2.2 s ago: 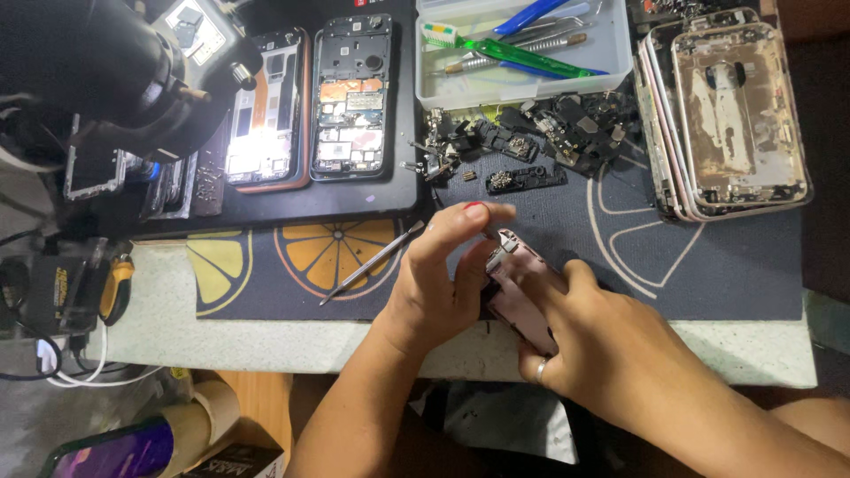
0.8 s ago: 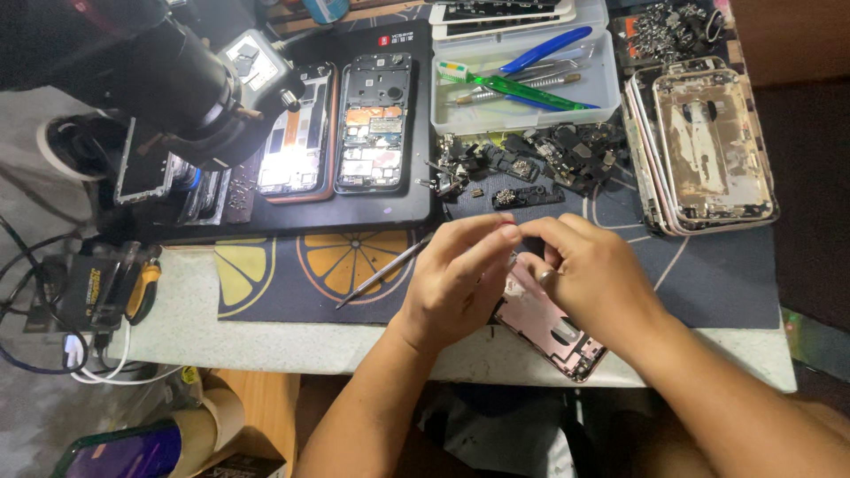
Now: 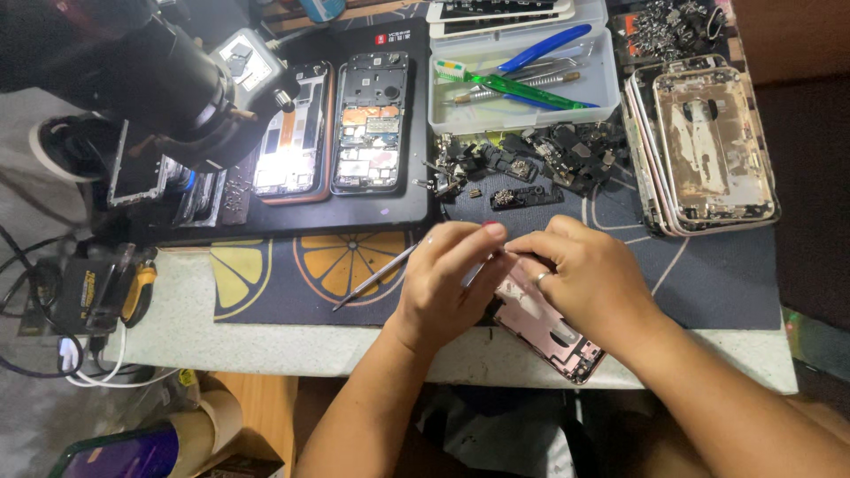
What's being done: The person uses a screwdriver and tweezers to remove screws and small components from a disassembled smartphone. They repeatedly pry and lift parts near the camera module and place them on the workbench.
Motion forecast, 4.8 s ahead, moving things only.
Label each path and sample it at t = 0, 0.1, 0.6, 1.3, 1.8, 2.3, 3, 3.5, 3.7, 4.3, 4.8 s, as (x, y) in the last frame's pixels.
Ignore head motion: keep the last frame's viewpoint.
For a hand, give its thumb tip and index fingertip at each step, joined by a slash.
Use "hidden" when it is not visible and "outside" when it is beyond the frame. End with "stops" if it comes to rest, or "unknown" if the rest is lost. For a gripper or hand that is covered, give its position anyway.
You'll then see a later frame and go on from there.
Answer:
red-capped precision screwdriver: (494, 239) (497, 237) (484, 238) (425, 240) (437, 244) (458, 245) (463, 244) (464, 248) (464, 247) (474, 247) (478, 242)
pink phone housing: (542, 315) (541, 314) (540, 313) (530, 319) (530, 319) (531, 316) (545, 307) (539, 301) stops
left hand: (509, 253)/(494, 224) (500, 256)/(494, 224) (493, 246)/(473, 220) (452, 238)/(390, 236) (460, 246)/(407, 231) (476, 255)/(442, 231) (478, 257)/(440, 225) (484, 264)/(447, 226) (484, 263)/(452, 220) (490, 265)/(459, 227) (487, 257)/(459, 222)
right hand: (519, 263)/(516, 247) (521, 264)/(515, 247) (519, 261)/(511, 245) (513, 232)/(515, 218) (532, 261)/(542, 235) (554, 382)/(526, 294) (560, 382)/(529, 286) (550, 382)/(531, 291) stops

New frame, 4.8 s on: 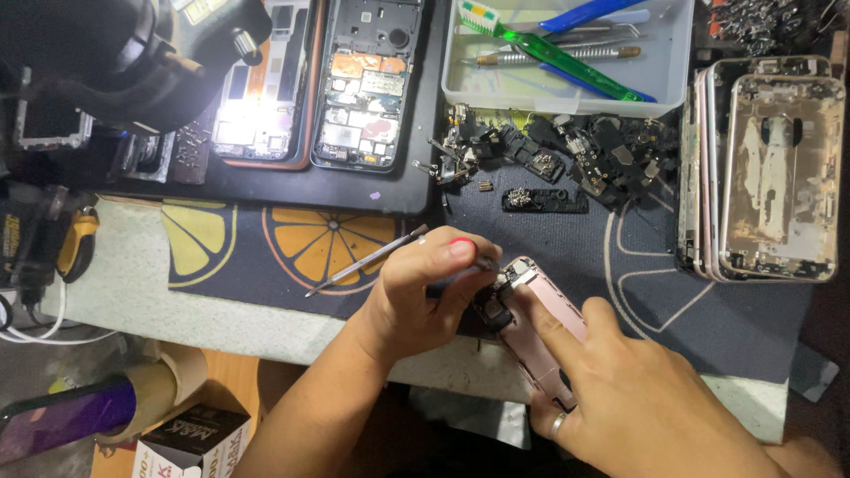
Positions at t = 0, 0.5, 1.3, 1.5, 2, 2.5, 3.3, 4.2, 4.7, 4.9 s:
red-capped precision screwdriver: (482, 262) (503, 269) (505, 266) (504, 270) (506, 269) (503, 272) (500, 272) (485, 266) (473, 272) (467, 268)
pink phone housing: (539, 332) (558, 339) (586, 423) (586, 423) (586, 423) (586, 423) (586, 423) (541, 371) stops
left hand: (489, 271)/(464, 246) (521, 276)/(496, 254) (510, 282)/(508, 267) (513, 280)/(504, 265) (502, 276)/(505, 274) (506, 283)/(503, 268) (506, 280)/(502, 269) (497, 273)/(491, 259) (499, 271)/(470, 264) (493, 270)/(452, 255)
right hand: (536, 408)/(535, 298) (556, 410)/(550, 309) (772, 244)/(822, 156) (756, 255)/(754, 186) (629, 293)/(594, 247) (713, 248)/(691, 233) (676, 258)/(677, 206) (505, 304)/(503, 262) (500, 296)/(501, 259) (504, 295)/(500, 258)

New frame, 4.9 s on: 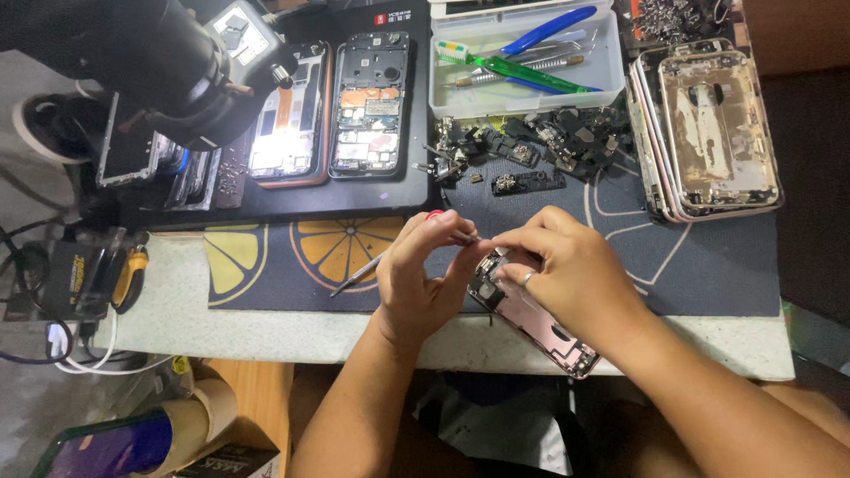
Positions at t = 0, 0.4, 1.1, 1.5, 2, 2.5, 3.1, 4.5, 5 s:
red-capped precision screwdriver: (462, 234) (434, 229) (443, 220) (451, 238) (469, 238) (479, 239) stops
pink phone housing: (534, 312) (537, 313) (525, 293) (535, 295) stops
left hand: (485, 240)/(447, 215) (465, 233)/(407, 216) (462, 236)/(406, 208) (471, 249)/(425, 223) (488, 251)/(458, 216) (487, 252)/(468, 220) (496, 251)/(466, 220) (492, 253)/(473, 219) (490, 254)/(473, 222)
right hand: (502, 276)/(494, 243) (510, 216)/(510, 204) (531, 363)/(513, 273) (537, 365)/(523, 269) stops

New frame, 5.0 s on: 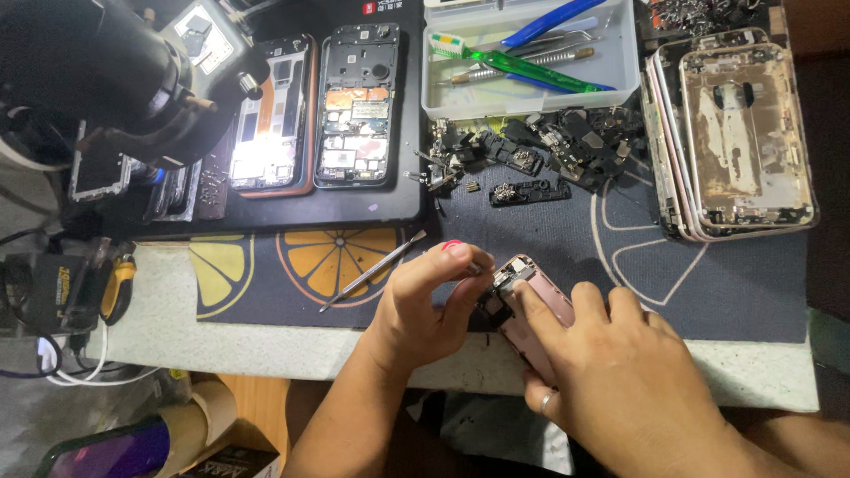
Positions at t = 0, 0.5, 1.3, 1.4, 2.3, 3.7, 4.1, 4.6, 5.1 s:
red-capped precision screwdriver: (473, 264) (472, 265) (474, 263) (470, 262) (442, 263) (404, 250) (405, 257) (414, 257) (415, 258)
pink phone housing: (535, 321) (535, 322) (536, 323) (533, 321) (531, 323) (535, 334) (525, 328) (524, 337) (521, 336)
left hand: (483, 274)/(458, 249) (482, 275)/(460, 253) (491, 280)/(458, 254) (482, 277)/(452, 249) (476, 271)/(417, 246) (443, 254)/(381, 235) (442, 260)/(375, 252) (455, 261)/(388, 252) (453, 264)/(391, 251)
right hand: (539, 393)/(520, 283) (537, 395)/(520, 284) (536, 389)/(517, 283) (536, 392)/(527, 290) (538, 395)/(521, 286) (539, 392)/(533, 298) (522, 377)/(527, 286) (527, 396)/(536, 292) (521, 393)/(532, 296)

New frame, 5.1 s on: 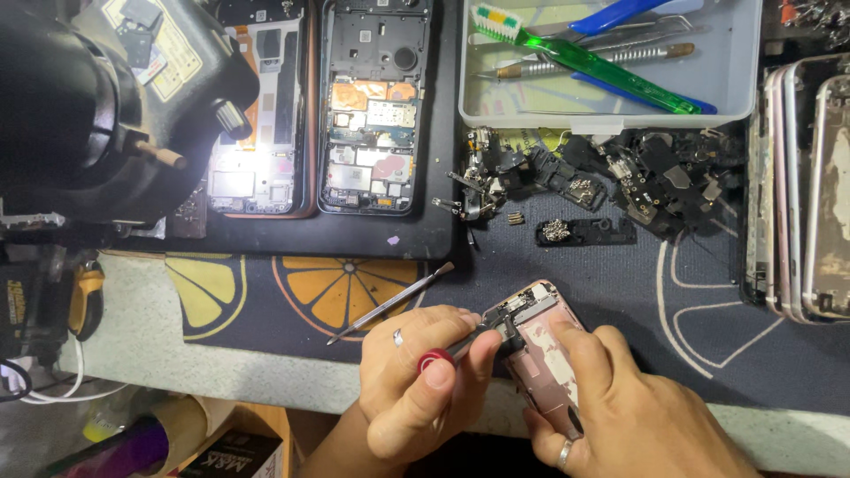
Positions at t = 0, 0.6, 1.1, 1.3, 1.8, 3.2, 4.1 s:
red-capped precision screwdriver: (460, 345) (467, 338) (460, 338) (452, 344) (450, 342) (454, 327) (494, 350)
pink phone housing: (551, 361) (548, 360) (548, 354) (547, 352) (550, 354) (548, 353) (564, 343)
left hand: (501, 333)/(437, 367) (501, 327)/(455, 340) (489, 317)/(449, 331) (482, 321)/(439, 351) (483, 320)/(447, 341) (485, 314)/(458, 322) (528, 341)/(489, 351)
right hand: (547, 425)/(567, 315) (544, 422)/(564, 313) (540, 419)/(562, 312) (542, 416)/(563, 305) (545, 408)/(571, 299) (543, 413)/(566, 303) (545, 402)/(578, 296)

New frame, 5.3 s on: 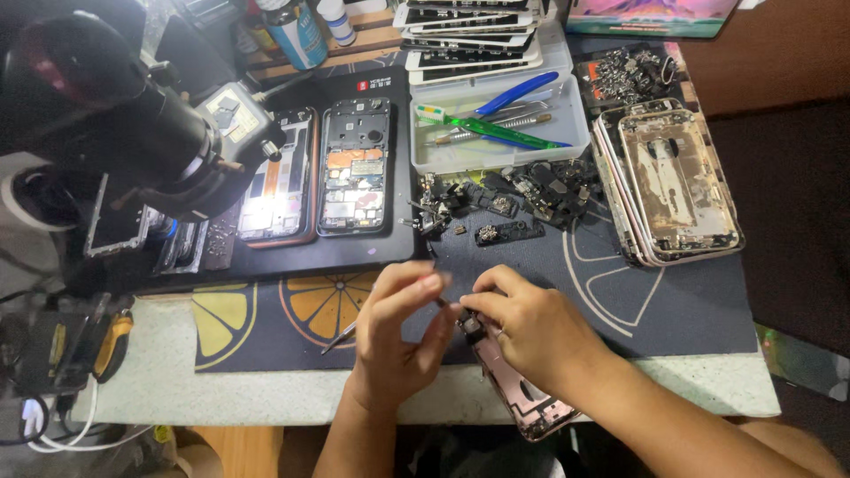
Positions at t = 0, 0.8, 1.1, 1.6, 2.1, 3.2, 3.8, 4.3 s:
red-capped precision screwdriver: (442, 300) (444, 292) (443, 298) (437, 287) (431, 287) (434, 292) (417, 281) (369, 293)
pink phone housing: (519, 372) (522, 368) (526, 368) (521, 365) (519, 363) (520, 363) (504, 369) (486, 393)
left hand: (452, 305)/(428, 280) (461, 300)/(435, 273) (472, 299)/(431, 266) (455, 293)/(422, 267) (450, 291)/(414, 270) (455, 292)/(425, 278) (439, 290)/(395, 260) (387, 299)/(321, 272)
right hand: (487, 322)/(465, 302) (487, 313)/(484, 294) (488, 313)/(485, 295) (487, 311)/(483, 292) (487, 308)/(483, 290) (487, 310)/(483, 289) (487, 317)/(463, 303) (461, 342)/(448, 330)

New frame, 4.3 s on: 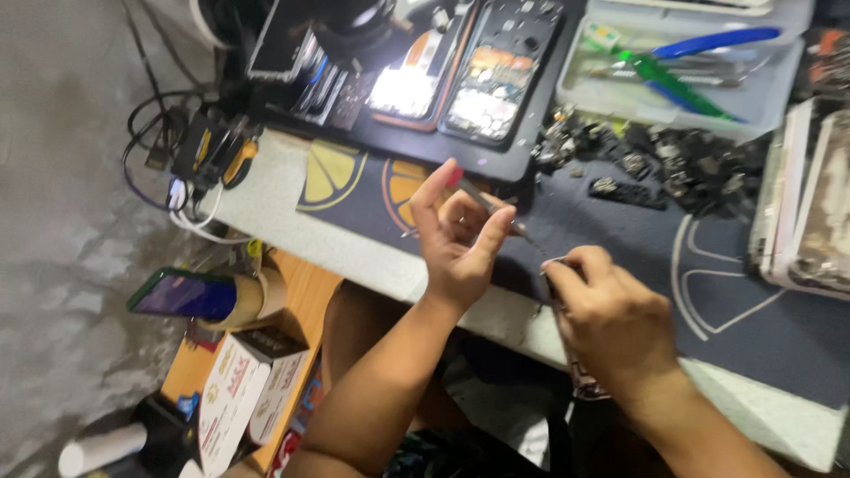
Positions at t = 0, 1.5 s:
red-capped precision screwdriver: (489, 206) (511, 231)
pink phone housing: (576, 335) (627, 320)
left hand: (503, 218)/(453, 169) (530, 240)/(477, 210)
right hand: (558, 284)/(550, 269) (641, 201)/(650, 191)

